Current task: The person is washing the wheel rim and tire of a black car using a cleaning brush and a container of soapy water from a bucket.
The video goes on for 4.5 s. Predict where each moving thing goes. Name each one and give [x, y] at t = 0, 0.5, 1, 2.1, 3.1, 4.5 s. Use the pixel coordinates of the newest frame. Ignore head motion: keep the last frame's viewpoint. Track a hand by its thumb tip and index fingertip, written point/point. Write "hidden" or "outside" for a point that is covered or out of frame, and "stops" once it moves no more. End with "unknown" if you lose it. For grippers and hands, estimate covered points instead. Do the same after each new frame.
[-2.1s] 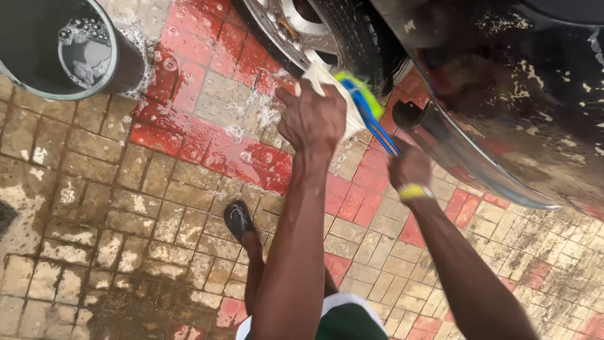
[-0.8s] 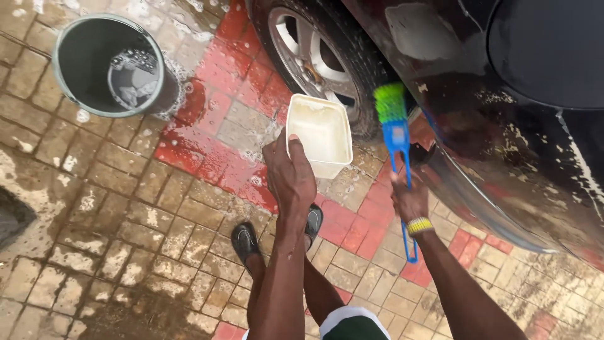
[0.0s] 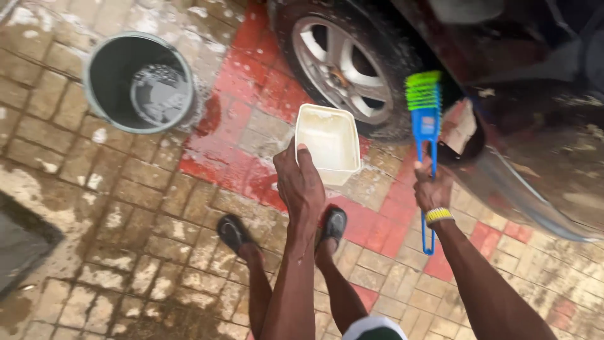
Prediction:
white plastic container: [327, 144] [186, 134] [71, 94] [91, 22] [146, 73] [202, 53]
blue long-handled brush with green bristles: [427, 159] [365, 149] [199, 120] [143, 36] [149, 56] [323, 106]
left hand: [300, 145]/[295, 134] [147, 137]/[151, 124] [36, 109]/[41, 98] [87, 39]/[65, 25] [129, 83]/[129, 74] [194, 75]/[178, 38]
right hand: [415, 164]/[422, 176] [353, 147]/[356, 163] [187, 113]/[195, 127] [134, 37]/[141, 42] [141, 57]/[145, 64] [315, 118]/[336, 98]

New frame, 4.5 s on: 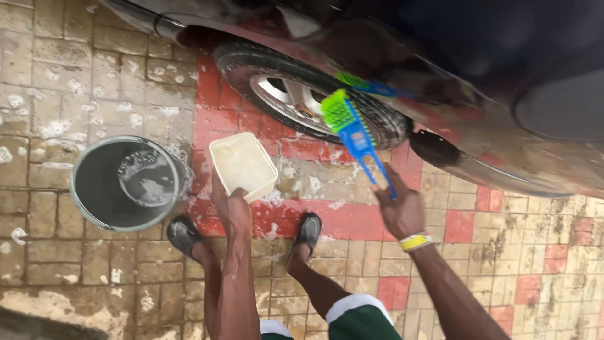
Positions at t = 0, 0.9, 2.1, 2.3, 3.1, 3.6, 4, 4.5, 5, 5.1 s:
white plastic container: [243, 166] [239, 169] [225, 177] [216, 181] [190, 173] [145, 158] [134, 153] [126, 148] stops
blue long-handled brush with green bristles: [376, 174] [412, 158] [258, 85] [284, 101] [238, 96] [206, 75] [241, 80] [202, 75] [202, 87] [198, 91]
left hand: [245, 190]/[217, 162] [232, 193]/[226, 170] [212, 197]/[195, 180] [205, 202]/[192, 183] [180, 195]/[169, 181] [132, 182]/[123, 164] [121, 173]/[109, 158] [111, 167]/[101, 152] [117, 164]/[115, 147] [116, 166]/[106, 149]
right hand: [373, 189]/[385, 162] [411, 172]/[418, 145] [256, 93]/[269, 82] [284, 113]/[280, 75] [234, 105]/[239, 83] [198, 84]/[217, 73] [233, 89]/[237, 61] [193, 80]/[212, 75] [190, 86]/[209, 89] [179, 89]/[208, 88]

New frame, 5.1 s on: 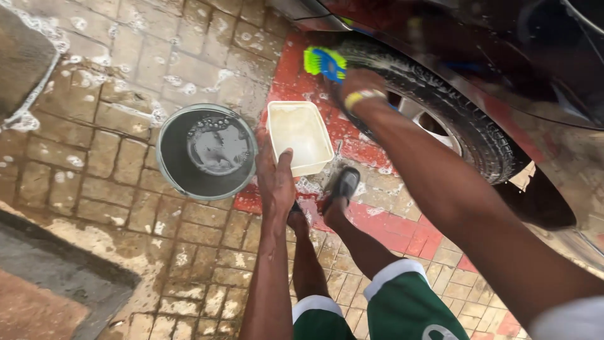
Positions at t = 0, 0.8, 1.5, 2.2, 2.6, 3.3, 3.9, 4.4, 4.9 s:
white plastic container: [299, 138] [289, 161] [304, 118] [274, 187] [327, 155] [423, 164] [355, 220] [389, 209] [404, 209]
blue long-handled brush with green bristles: [345, 81] [354, 93] [369, 108] [477, 185] [391, 118] [479, 202] [534, 255] [480, 217] [468, 214]
left hand: [288, 152]/[277, 129] [279, 177]/[255, 156] [294, 136]/[266, 109] [261, 202]/[239, 182] [315, 176]/[293, 150] [415, 178]/[396, 154] [337, 238]/[329, 224] [369, 231]/[359, 209] [383, 228]/[378, 206]
right hand: [331, 75]/[354, 80] [354, 98]/[362, 95] [365, 115]/[370, 86] [470, 195]/[482, 159] [392, 131]/[396, 105] [474, 210]/[484, 182] [530, 261]/[537, 235] [482, 229]/[486, 200] [470, 225]/[474, 204]

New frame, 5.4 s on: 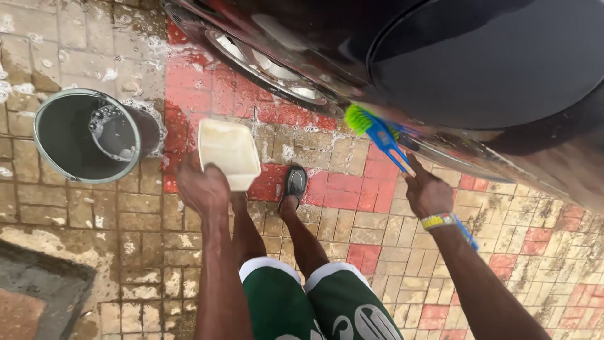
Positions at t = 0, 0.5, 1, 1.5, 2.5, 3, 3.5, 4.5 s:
white plastic container: [229, 153] [249, 113] [209, 173] [116, 186] [68, 145] [77, 123] [92, 108] [112, 122]
blue long-handled brush with green bristles: [408, 170] [377, 162] [298, 110] [208, 163] [144, 143] [126, 123] [124, 120] [120, 127]
left hand: [210, 169]/[194, 153] [234, 137]/[213, 115] [187, 191]/[175, 181] [106, 208]/[87, 199] [61, 175]/[44, 159] [69, 144]/[50, 137] [94, 124]/[76, 112] [93, 144]/[94, 125]
right hand: [403, 177]/[409, 154] [375, 173]/[382, 149] [293, 124]/[299, 94] [196, 167]/[204, 148] [127, 144]/[141, 130] [110, 125]/[126, 114] [110, 123]/[127, 112] [107, 129]/[123, 119]

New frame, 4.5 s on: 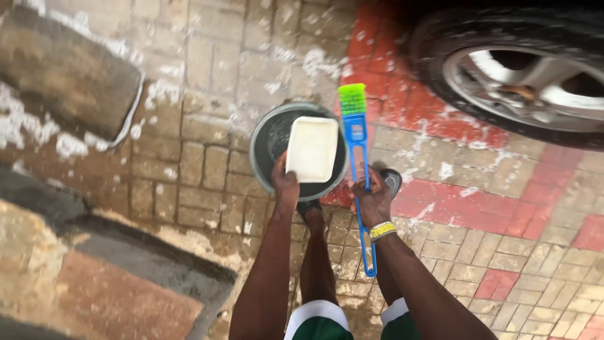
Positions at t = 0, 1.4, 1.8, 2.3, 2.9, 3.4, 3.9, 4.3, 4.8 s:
white plastic container: [312, 149] [587, 203] outside [575, 229] [536, 223] [597, 206] [536, 222] [529, 214] [518, 230]
blue long-handled brush with green bristles: [361, 179] outside outside outside outside outside outside outside outside
left hand: [292, 173]/[292, 151] [561, 228]/[557, 192] [602, 223]/[595, 195] [559, 246]/[549, 224] [529, 229]/[510, 213] [587, 214]/[560, 192] [522, 234]/[501, 214] [518, 225]/[491, 207] [505, 238]/[486, 223]
right hand: [351, 182]/[359, 166] outside outside outside outside outside outside outside outside

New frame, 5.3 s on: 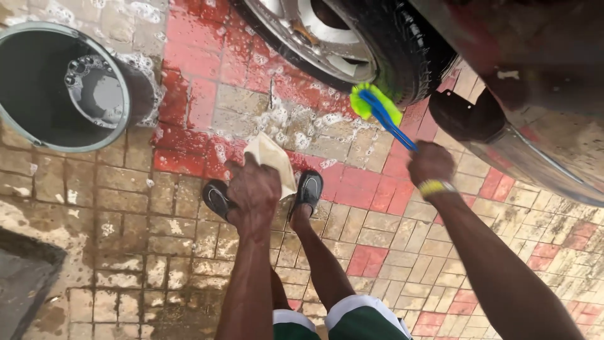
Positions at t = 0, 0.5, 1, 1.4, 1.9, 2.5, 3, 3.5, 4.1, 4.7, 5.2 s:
white plastic container: [272, 162] [328, 124] [282, 146] [264, 127] [235, 107] [213, 93] [164, 45] outside outside outside outside
blue long-handled brush with green bristles: [417, 151] [407, 144] [413, 139] [377, 100] [309, 78] [333, 83] [330, 57] [260, 12] outside outside outside
left hand: [263, 163]/[249, 160] [324, 130]/[316, 135] [259, 155]/[257, 145] [240, 139]/[242, 138] [227, 121]/[208, 112] [206, 115]/[191, 102] [150, 59]/[139, 42] outside outside outside outside
right hand: [411, 159]/[415, 154] [401, 145]/[404, 142] [406, 138]/[412, 136] [372, 104]/[382, 100] [305, 83]/[315, 80] [326, 84]/[335, 83] [326, 64]/[333, 64] [259, 25]/[267, 20] outside outside outside

